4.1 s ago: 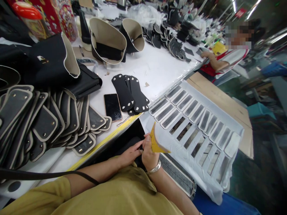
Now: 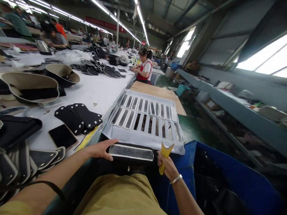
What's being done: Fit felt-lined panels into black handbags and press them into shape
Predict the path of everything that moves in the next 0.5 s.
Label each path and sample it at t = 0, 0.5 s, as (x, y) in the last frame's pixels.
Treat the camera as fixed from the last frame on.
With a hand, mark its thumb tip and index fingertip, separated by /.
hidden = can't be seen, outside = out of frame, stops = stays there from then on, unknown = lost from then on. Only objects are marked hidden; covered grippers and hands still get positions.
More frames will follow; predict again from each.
yellow plastic scraper: (165, 154) (160, 151)
left hand: (111, 159)/(118, 140) (121, 160)/(127, 144)

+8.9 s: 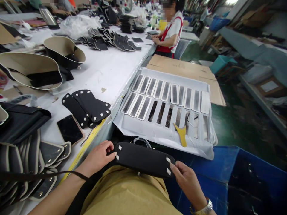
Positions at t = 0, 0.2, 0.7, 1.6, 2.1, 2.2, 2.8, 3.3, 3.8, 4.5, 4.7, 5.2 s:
black handbag: (143, 145) (143, 145) (143, 145) (143, 145) (143, 145) (143, 145) (143, 145) (144, 146) (145, 148) (149, 147) (152, 146) (152, 144)
left hand: (115, 152)/(112, 152) (120, 154)/(124, 155) (133, 168)/(135, 156) (151, 174)/(152, 162) (152, 175)/(159, 158) (155, 176)/(163, 159) (157, 173)/(170, 166) (164, 182)/(171, 168) (167, 179)/(172, 171) (164, 176)/(171, 167) (164, 175)/(171, 166) (166, 173)/(173, 163)
right hand: (170, 165)/(178, 175) (171, 164)/(178, 174) (172, 164)/(180, 174) (176, 165)/(181, 177) (175, 166)/(177, 176) (175, 166)/(178, 177) (176, 168)/(182, 178) (173, 169)/(182, 181) (179, 170)/(181, 181) (177, 172)/(179, 182) (176, 171)/(179, 181) (175, 167)/(179, 179)

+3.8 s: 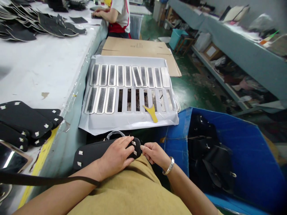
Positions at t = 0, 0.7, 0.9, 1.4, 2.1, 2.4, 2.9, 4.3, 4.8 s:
black handbag: (114, 139) (113, 137) (113, 135) (113, 134) (113, 133) (113, 134) (114, 137) (111, 135) (107, 138)
left hand: (132, 158)/(135, 149) (130, 157)/(133, 146) (130, 156)/(133, 145) (130, 154)/(134, 142) (130, 157)/(135, 143) (130, 158)/(135, 143) (130, 160)/(136, 147) (109, 160)/(111, 134) (105, 163)/(109, 137)
right hand: (140, 146)/(144, 154) (139, 149)/(143, 156) (138, 148)/(142, 155) (136, 145)/(141, 154) (138, 145)/(144, 153) (138, 145)/(144, 152) (139, 150)/(144, 158) (128, 156)/(124, 139) (125, 157)/(122, 139)

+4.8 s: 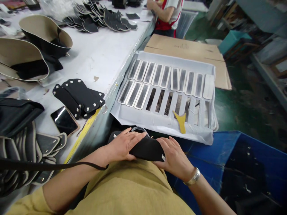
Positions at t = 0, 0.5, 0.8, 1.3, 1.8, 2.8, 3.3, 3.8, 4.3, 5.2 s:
black handbag: (140, 134) (137, 132) (134, 132) (130, 129) (125, 129) (126, 128) (135, 131) (133, 131) (132, 131) (131, 126)
black oval panel with white tabs: (140, 147) (138, 147) (137, 146) (134, 145) (133, 145) (132, 143) (134, 144) (137, 145) (138, 145) (135, 142)
left hand: (135, 157)/(146, 134) (131, 157)/(141, 134) (111, 146)/(110, 125) (112, 154)/(112, 130) (112, 154)/(113, 130) (110, 137)/(114, 130) (111, 138)/(115, 131) (117, 155)/(125, 131) (118, 154)/(123, 126) (118, 152)/(112, 121)
right hand: (155, 160)/(156, 141) (145, 159)/(147, 139) (139, 161)/(142, 138) (123, 156)/(126, 135) (117, 151)/(118, 135) (117, 155)/(118, 135) (144, 157)/(143, 141) (131, 155)/(132, 134) (129, 156)/(132, 135) (119, 136)/(126, 135)

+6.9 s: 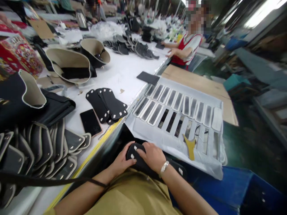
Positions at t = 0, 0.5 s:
right hand: (139, 153)/(143, 152) (140, 167)/(143, 147)

